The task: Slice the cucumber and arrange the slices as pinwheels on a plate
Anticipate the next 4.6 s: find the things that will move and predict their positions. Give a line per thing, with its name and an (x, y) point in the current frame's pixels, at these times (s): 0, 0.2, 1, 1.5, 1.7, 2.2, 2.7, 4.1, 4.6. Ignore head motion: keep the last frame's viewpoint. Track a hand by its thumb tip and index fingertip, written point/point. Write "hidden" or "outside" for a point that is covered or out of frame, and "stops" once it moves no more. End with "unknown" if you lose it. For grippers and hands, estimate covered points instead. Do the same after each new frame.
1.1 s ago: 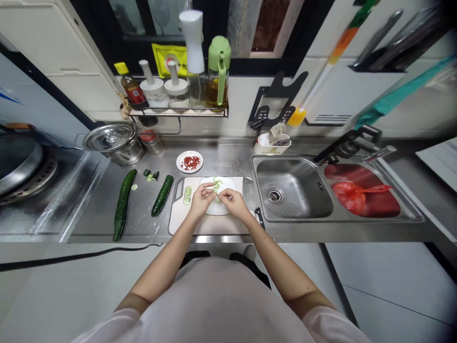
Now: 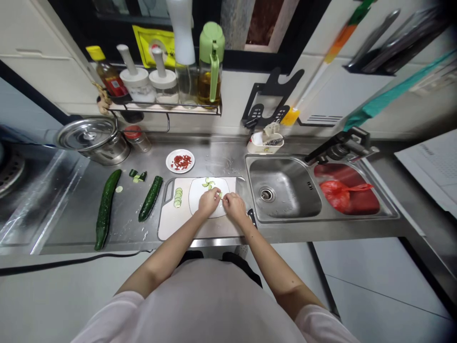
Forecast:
left hand: (218, 197)/(221, 192) (219, 196)/(222, 192) (221, 194)/(223, 194) (221, 193)/(223, 193) (221, 193)/(223, 193) (221, 193)/(223, 193) (221, 193)/(223, 193) (217, 198)/(218, 196) (174, 205)/(170, 204)

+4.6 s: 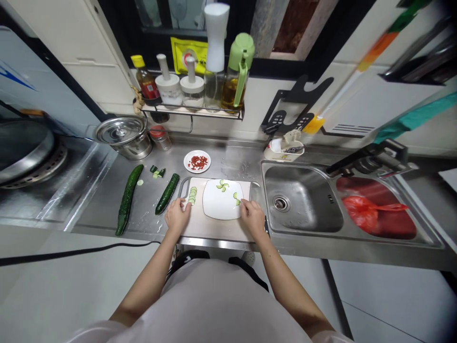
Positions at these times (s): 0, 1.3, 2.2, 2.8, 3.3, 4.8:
thin cucumber slice: (191, 202) (212, 203) (218, 204) (229, 199) (235, 197) (238, 198)
left hand: (188, 203)/(184, 201) (206, 198)/(206, 201) (219, 206)/(217, 197) (231, 203)/(227, 201) (232, 199)/(233, 198) (234, 196)/(234, 197)
right hand: (243, 204)/(240, 200) (216, 201)/(215, 203) (218, 207)/(220, 208) (235, 201)/(234, 201) (238, 197)/(237, 196) (240, 199)/(243, 201)

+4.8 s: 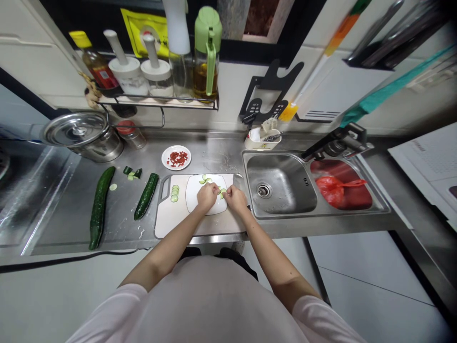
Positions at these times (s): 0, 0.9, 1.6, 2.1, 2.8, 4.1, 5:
left hand: (218, 190)/(218, 191) (219, 190)/(219, 191) (219, 191)/(220, 191) (219, 191)/(221, 191) (219, 191)/(221, 191) (169, 205)/(169, 201) (174, 200)/(171, 198)
right hand: (224, 192)/(227, 193) (223, 192)/(227, 193) (227, 190)/(228, 191) (227, 190)/(229, 190) (233, 189)/(233, 190) (242, 195)/(242, 194) (238, 197)/(238, 195)

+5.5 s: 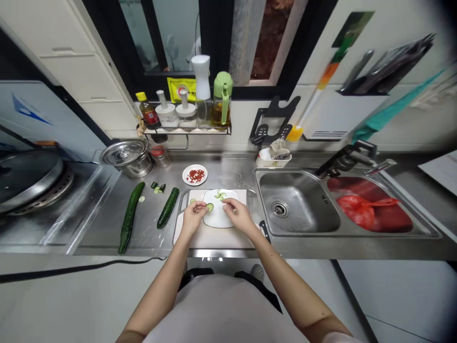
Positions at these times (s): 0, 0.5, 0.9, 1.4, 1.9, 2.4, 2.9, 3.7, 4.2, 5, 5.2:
thin cucumber slice: (210, 207) (216, 205) (217, 206) (219, 207) (220, 214) (221, 220) stops
left hand: (209, 207)/(205, 205) (212, 200)/(213, 202) (218, 205)/(215, 198) (221, 205)/(216, 196) (221, 212)/(220, 206) (217, 218)/(221, 212) (216, 216)/(219, 215) (217, 217)/(220, 219) (217, 217)/(219, 217) (192, 219)/(192, 217) (189, 216)/(189, 213)
right hand: (225, 206)/(222, 203) (220, 203)/(219, 205) (221, 209)/(217, 208) (222, 208)/(221, 212) (222, 215)/(222, 218) (225, 220)/(223, 223) (222, 221)/(222, 219) (222, 223)/(222, 222) (222, 223)/(222, 220) (241, 218)/(237, 217) (242, 217)/(238, 216)

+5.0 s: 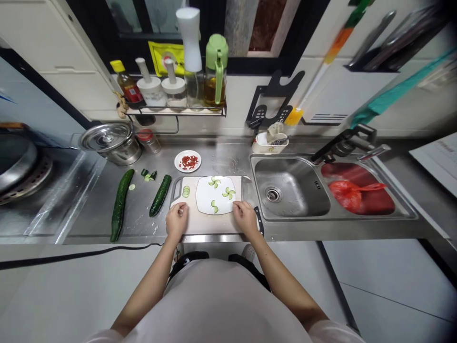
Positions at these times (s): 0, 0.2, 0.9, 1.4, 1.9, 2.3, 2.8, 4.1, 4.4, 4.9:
thin cucumber slice: (186, 193) (186, 193) (185, 194) (200, 193) (209, 196) (212, 199) (211, 198) (215, 201) (215, 204) (215, 205)
left hand: (186, 207)/(186, 204) (183, 204)/(183, 201) (186, 195)/(183, 193) (199, 192)/(197, 189) (209, 196)/(208, 193) (210, 198)/(210, 195) (210, 195)/(209, 190) (215, 199)/(212, 192) (214, 204)/(213, 203) (213, 206)/(214, 205)
right hand: (236, 205)/(232, 204) (236, 204)/(232, 203) (235, 205)/(232, 204) (219, 193)/(216, 189) (211, 194)/(211, 196) (213, 195)/(213, 197) (213, 196)/(213, 199) (214, 198)/(216, 200) (216, 204)/(216, 206) (219, 204)/(217, 206)

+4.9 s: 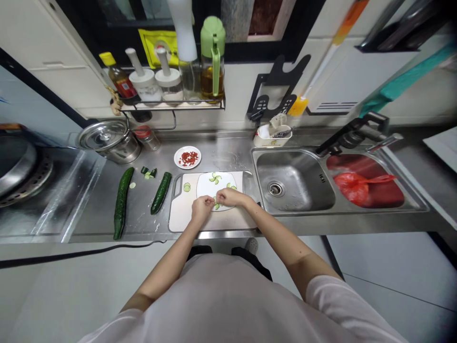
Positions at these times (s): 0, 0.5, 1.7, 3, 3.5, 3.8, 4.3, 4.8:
thin cucumber slice: (216, 202) (215, 201) (216, 199) (215, 198) (213, 197) (185, 193) (140, 185) (138, 186)
left hand: (215, 203)/(215, 202) (213, 202)/(213, 202) (212, 202)/(214, 202) (213, 203)/(213, 203) (211, 203)/(211, 202) (200, 197)/(201, 194) (140, 183)/(129, 178) (207, 206)/(206, 207)
right hand: (220, 201)/(218, 203) (220, 199)/(218, 203) (219, 199)/(219, 200) (222, 200)/(221, 200) (223, 199)/(220, 200) (224, 200)/(222, 201) (231, 207)/(229, 208) (202, 199)/(204, 202)

